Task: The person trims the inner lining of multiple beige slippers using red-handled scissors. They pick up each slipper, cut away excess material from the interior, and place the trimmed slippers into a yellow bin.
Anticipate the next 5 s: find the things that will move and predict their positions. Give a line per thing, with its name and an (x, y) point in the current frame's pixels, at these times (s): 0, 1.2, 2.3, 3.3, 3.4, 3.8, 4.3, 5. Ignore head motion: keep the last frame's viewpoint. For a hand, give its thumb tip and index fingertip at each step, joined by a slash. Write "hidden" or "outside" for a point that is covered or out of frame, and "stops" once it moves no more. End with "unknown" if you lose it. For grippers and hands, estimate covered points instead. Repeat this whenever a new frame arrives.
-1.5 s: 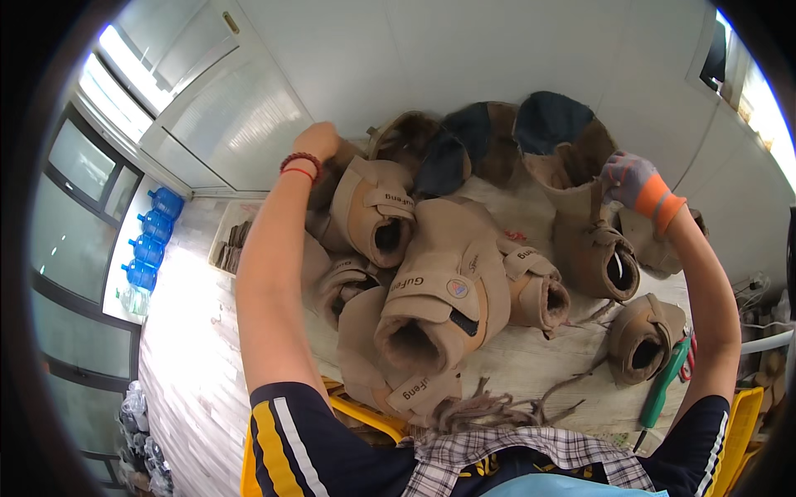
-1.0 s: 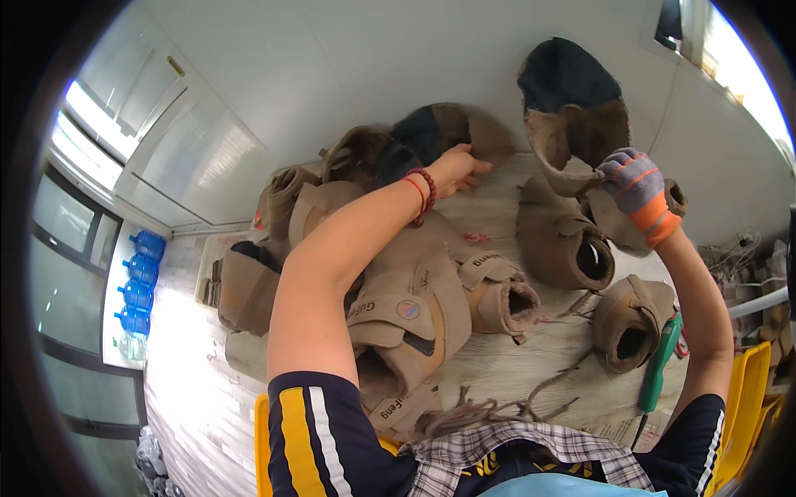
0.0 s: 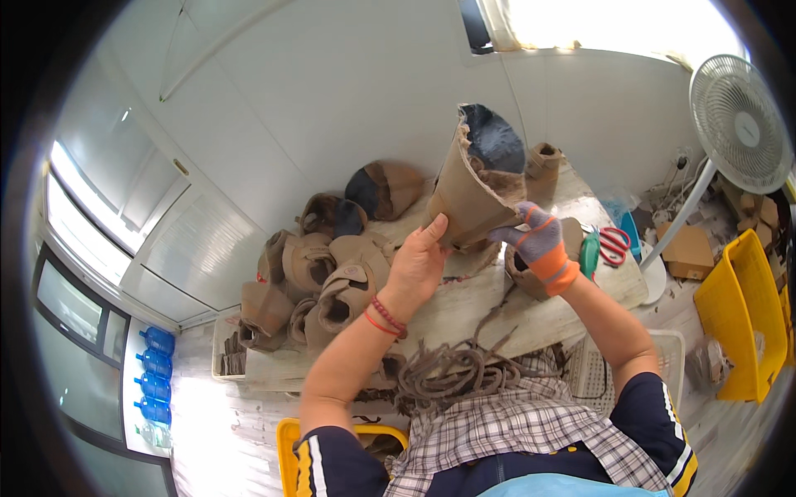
beige fur-lined slipper upper: (476, 180) (459, 396) (448, 395) (462, 386) (470, 379) (472, 316) (498, 320) (498, 320)
beige fur-lined slipper upper: (537, 263) (537, 263) (537, 263) (537, 263) (537, 263) (537, 263) (546, 253) (526, 243)
red-handled scissors: (612, 241) (610, 234) (466, 398) (536, 326) (561, 296) (590, 243) (585, 269) (576, 279)
left hand: (436, 215)/(453, 209) (394, 385)/(409, 393) (396, 378)/(407, 399) (401, 371)/(411, 385) (403, 363)/(415, 375) (415, 326)/(428, 318) (521, 249)/(519, 244) (512, 232)/(513, 236)
right hand: (492, 237)/(505, 219) (614, 230)/(617, 217) (483, 404)/(491, 391) (539, 343)/(555, 315) (554, 314)/(575, 297) (571, 258)/(587, 245) (566, 277)/(579, 271) (564, 299)/(587, 281)

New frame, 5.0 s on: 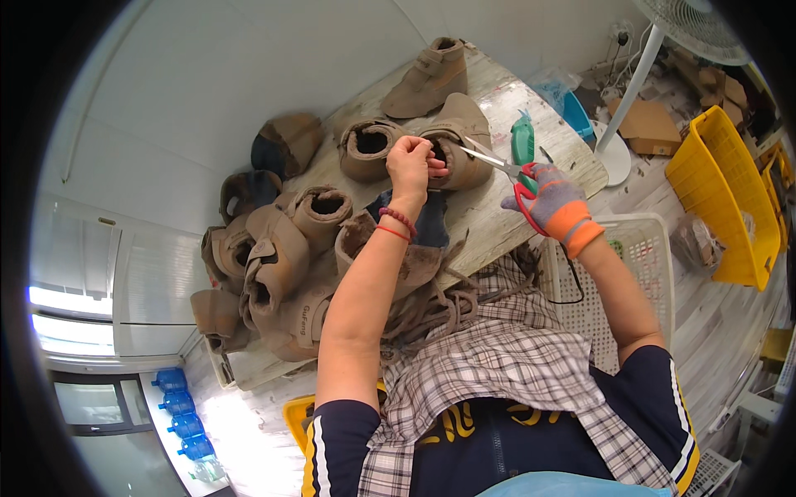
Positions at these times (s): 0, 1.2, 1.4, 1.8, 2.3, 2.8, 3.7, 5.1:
beige fur-lined slipper upper: (455, 147) (458, 152) (459, 155) (463, 161) (464, 162) (464, 162) (397, 116) (440, 318)
red-handled scissors: (512, 171) (503, 163) (502, 164) (509, 166) (509, 153) (509, 150) (561, 158) (465, 315)
left hand: (427, 139)/(429, 143) (440, 135)/(442, 130) (445, 133)/(444, 133) (450, 133)/(447, 135) (453, 133)/(450, 137) (452, 134)/(450, 140) (352, 121)/(373, 109) (405, 343)/(405, 330)
right hand: (509, 197)/(533, 171) (497, 185)/(524, 166) (495, 188)/(521, 167) (509, 184)/(527, 166) (515, 171)/(529, 154) (519, 168)/(530, 153) (543, 180)/(560, 165) (492, 318)/(492, 303)

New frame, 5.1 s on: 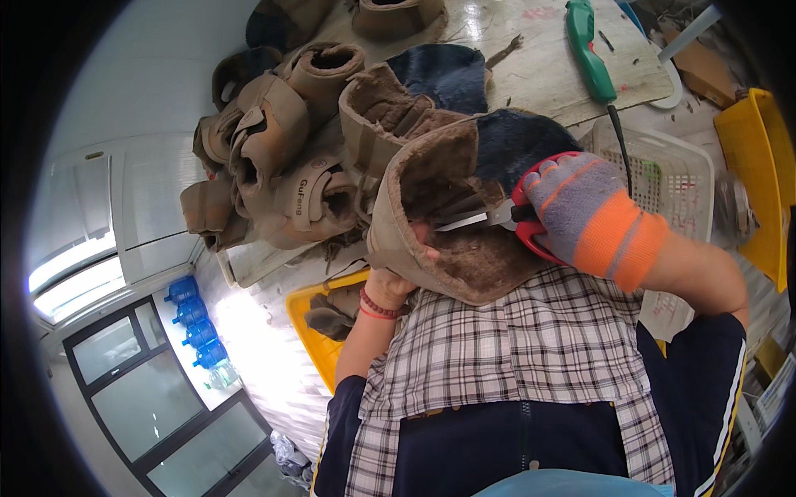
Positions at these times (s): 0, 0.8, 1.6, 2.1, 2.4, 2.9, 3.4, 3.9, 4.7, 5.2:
beige fur-lined slipper upper: (400, 112) (400, 112) (375, 134) (418, 39) (528, 36) (471, 49) (472, 64) (456, 85) stops
beige fur-lined slipper upper: (463, 209) (468, 204) (449, 61) (549, 12) (632, 44) (582, 22) (562, 30) (565, 66) stops
beige fur-lined slipper upper: (311, 201) (311, 201) (311, 201) (311, 201) (311, 201) (311, 201) (309, 197) (323, 279) (440, 226) (444, 232)
red-handled scissors: (501, 215) (549, 177) (415, 92) outside (699, 42) (643, 3) (550, 18) (585, 50) (461, 235) (441, 242)
bunch of brown fabric strips: (440, 213) (440, 213) (440, 213) (440, 213) (428, 207) (451, 197) (434, 210) stops
left hand: (417, 238)/(418, 221) (429, 254)/(433, 245) (362, 162)/(369, 147) (415, 131)/(380, 104) (485, 234)/(481, 200) (401, 192)/(390, 186) (339, 229)/(297, 223) (289, 331)/(275, 306) (408, 268)/(411, 251) (417, 282)/(411, 274)
right hand: (537, 226)/(539, 204) (568, 200)/(578, 160) (417, 111)/(412, 87) (566, 39)/outside (641, 67)/(642, 16) (581, 52)/outside (533, 47)/(542, 29) (580, 100)/(568, 46) (487, 235)/(488, 206) (469, 244)/(472, 220)

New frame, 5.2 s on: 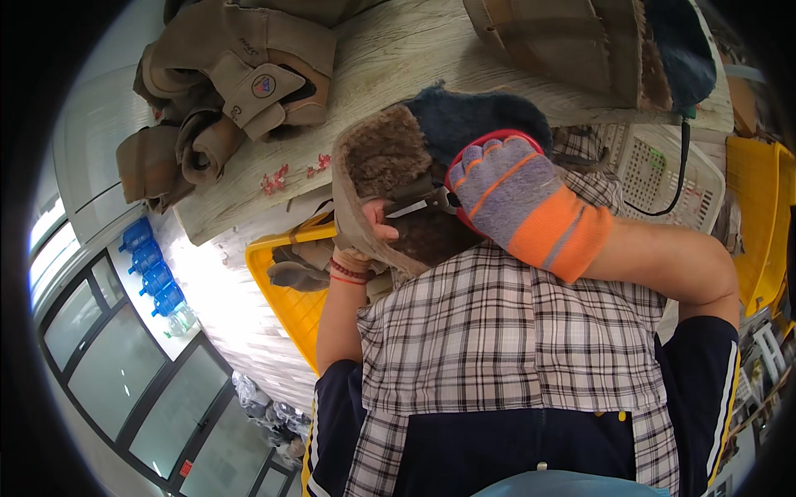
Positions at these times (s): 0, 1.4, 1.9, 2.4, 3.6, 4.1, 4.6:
beige fur-lined slipper upper: (522, 35) (510, 6) outside (476, 7) stops
beige fur-lined slipper upper: (634, 56) (598, 10) outside outside stops
beige fur-lined slipper upper: (423, 176) (720, 85) (647, 19) stops
beige fur-lined slipper upper: (249, 65) (249, 65) (249, 65) (261, 103) (404, 184) (411, 184) (411, 182)
red-handled scissors: (440, 199) (698, 44) (662, 25) (668, 108) (427, 204) (444, 173) (427, 200)
left hand: (394, 232)/(384, 220) (436, 26)/(456, 20) (366, 80)/(328, 55) (248, 161)/(234, 141) (411, 239)/(417, 221) (412, 231)/(419, 222) (406, 231)/(411, 232)
right hand: (472, 205)/(479, 178) (672, 49)/(693, 38) (652, 28)/(630, 10) (638, 134)/(634, 95) (473, 201)/(456, 184) (487, 175)/(486, 139) (475, 188)/(461, 177)

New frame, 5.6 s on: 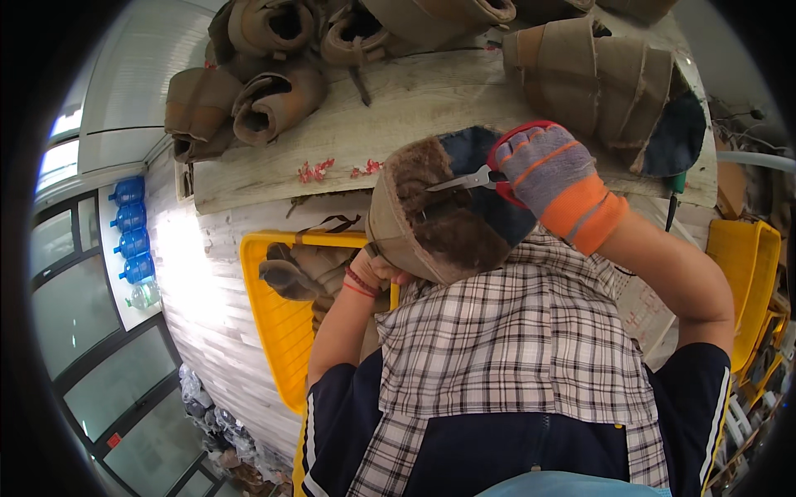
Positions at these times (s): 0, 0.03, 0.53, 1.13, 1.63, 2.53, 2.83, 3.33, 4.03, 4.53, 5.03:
beige fur-lined slipper upper: (616, 93) (616, 93) (616, 93) (616, 93) (589, 78) (600, 72) stops
beige fur-lined slipper upper: (662, 114) (662, 114) (662, 114) (662, 114) (609, 94) (625, 88) stops
beige fur-lined slipper upper: (448, 205) (448, 205) (535, 156) (744, 189) (663, 127) (662, 110) stops
beige fur-lined slipper upper: (356, 37) (356, 37) (356, 37) (356, 37) (356, 37) (352, 36) (378, 70) (523, 132) (433, 190) (431, 203) (429, 205)
red-handled scissors: (481, 178) (486, 178) (417, 192) (773, 229) (667, 79) (700, 168) (592, 144) (632, 125) (524, 180) (459, 213) (446, 215)
left hand: (419, 254)/(428, 242) (418, 253)/(427, 242) (426, 207)/(438, 178) (619, 158)/(632, 140) (486, 36)/(504, 39) (308, 58)/(306, 44) (332, 169)/(328, 155) (392, 181)/(378, 152) (386, 212)/(396, 205) (392, 225)/(399, 218) (393, 230)/(398, 217)
right hand: (512, 181)/(518, 155) (516, 175)/(524, 151) (439, 240)/(448, 187) (747, 193)/(760, 191) (641, 96)/(642, 73) (685, 163)/(674, 144) (569, 153)/(557, 131) (587, 157)/(584, 124) (531, 212)/(544, 174) (496, 215)/(491, 204) (486, 230)/(482, 219)

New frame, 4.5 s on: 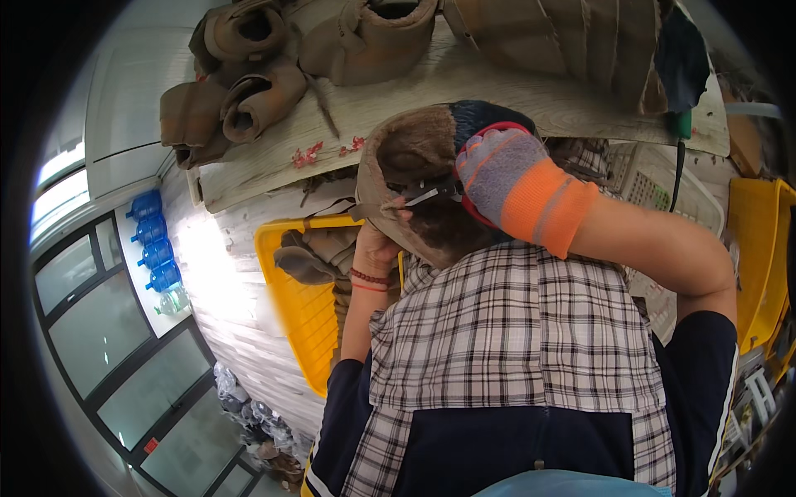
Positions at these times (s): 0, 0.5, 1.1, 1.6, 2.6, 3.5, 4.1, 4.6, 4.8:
beige fur-lined slipper upper: (491, 22) (491, 22) (491, 22) (491, 22) outside (469, 13) stops
beige fur-lined slipper upper: (560, 32) (560, 32) (560, 32) (560, 32) (540, 1) (535, 33) stops
beige fur-lined slipper upper: (599, 41) (599, 41) (599, 41) (599, 41) (572, 3) (582, 47) stops
beige fur-lined slipper upper: (659, 56) (659, 56) (659, 56) (659, 56) (606, 18) (617, 59) stops
beige fur-lined slipper upper: (429, 180) (428, 181) (448, 178) (529, 133) (673, 48) (680, 62) stops
beige fur-lined slipper upper: (369, 40) (369, 40) (369, 40) (369, 40) (369, 40) (427, 162) (431, 173) (424, 175) (424, 175)
red-handled scissors: (448, 189) (433, 193) (480, 137) (457, 148) (651, 14) (537, 151) (458, 175) (430, 182) (429, 181)
left hand: (390, 207)/(398, 199) (392, 212)/(398, 198) (397, 207)/(401, 192) (406, 161)/(419, 123) (450, 23)/(451, 25) (347, 167)/(360, 153) (389, 194)/(392, 177) (382, 190)/(388, 178) (383, 189)/(388, 177)
right hand: (488, 187)/(483, 175) (480, 204)/(475, 192) (508, 149)/(513, 115) (454, 225)/(467, 149) (621, 17)/(620, 10) (565, 171)/(567, 137) (499, 177)/(496, 171) (485, 194)/(478, 186) (482, 191)/(475, 182)

